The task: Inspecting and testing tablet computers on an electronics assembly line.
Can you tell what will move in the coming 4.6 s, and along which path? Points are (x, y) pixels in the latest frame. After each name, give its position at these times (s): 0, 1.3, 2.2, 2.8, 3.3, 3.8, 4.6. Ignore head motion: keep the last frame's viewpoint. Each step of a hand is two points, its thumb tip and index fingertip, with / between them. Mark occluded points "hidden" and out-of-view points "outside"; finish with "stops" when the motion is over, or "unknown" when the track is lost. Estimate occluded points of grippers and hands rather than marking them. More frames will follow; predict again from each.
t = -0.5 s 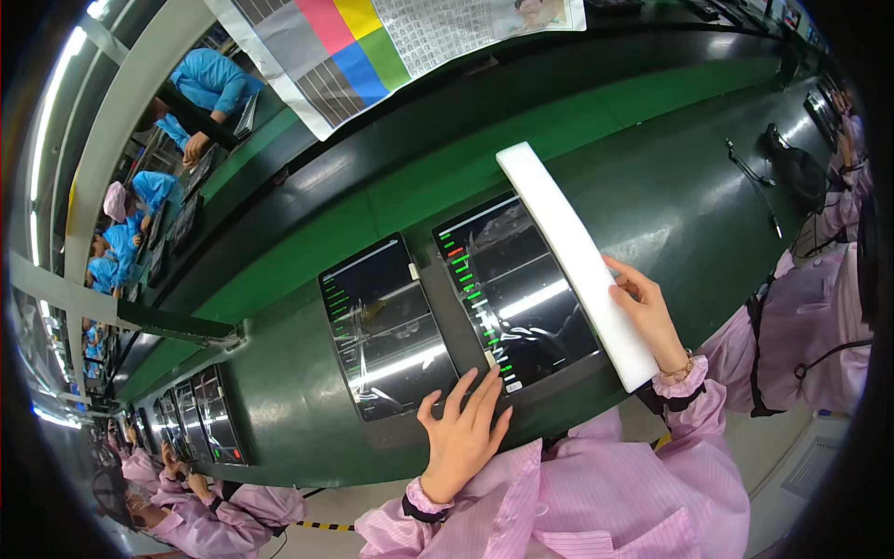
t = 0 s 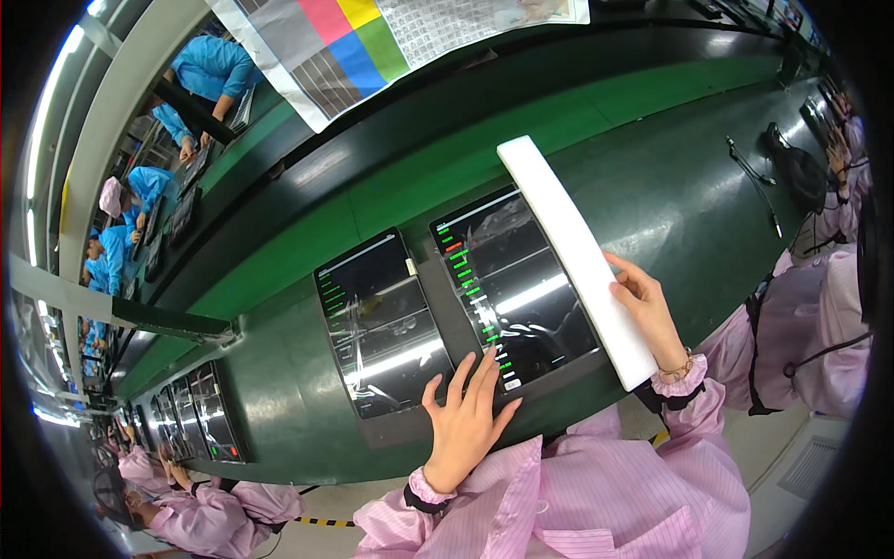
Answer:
white foam strip: (581, 260) (456, 186) (424, 205) (432, 252) (435, 258) (436, 256) (402, 263)
black tray with two tablets: (443, 314) (319, 235) (144, 325) stops
left hand: (514, 405)/(493, 373) (309, 330)/(261, 311) (345, 263)/(364, 254) (443, 272)/(457, 257) (440, 275)/(457, 262) (442, 273)/(460, 260) (360, 265)/(398, 247)
right hand: (614, 294)/(606, 262) (443, 215)/(430, 209) (440, 216)/(434, 217) (457, 260)/(453, 264) (455, 264)/(455, 269) (458, 263)/(459, 270) (278, 482)/(281, 469)

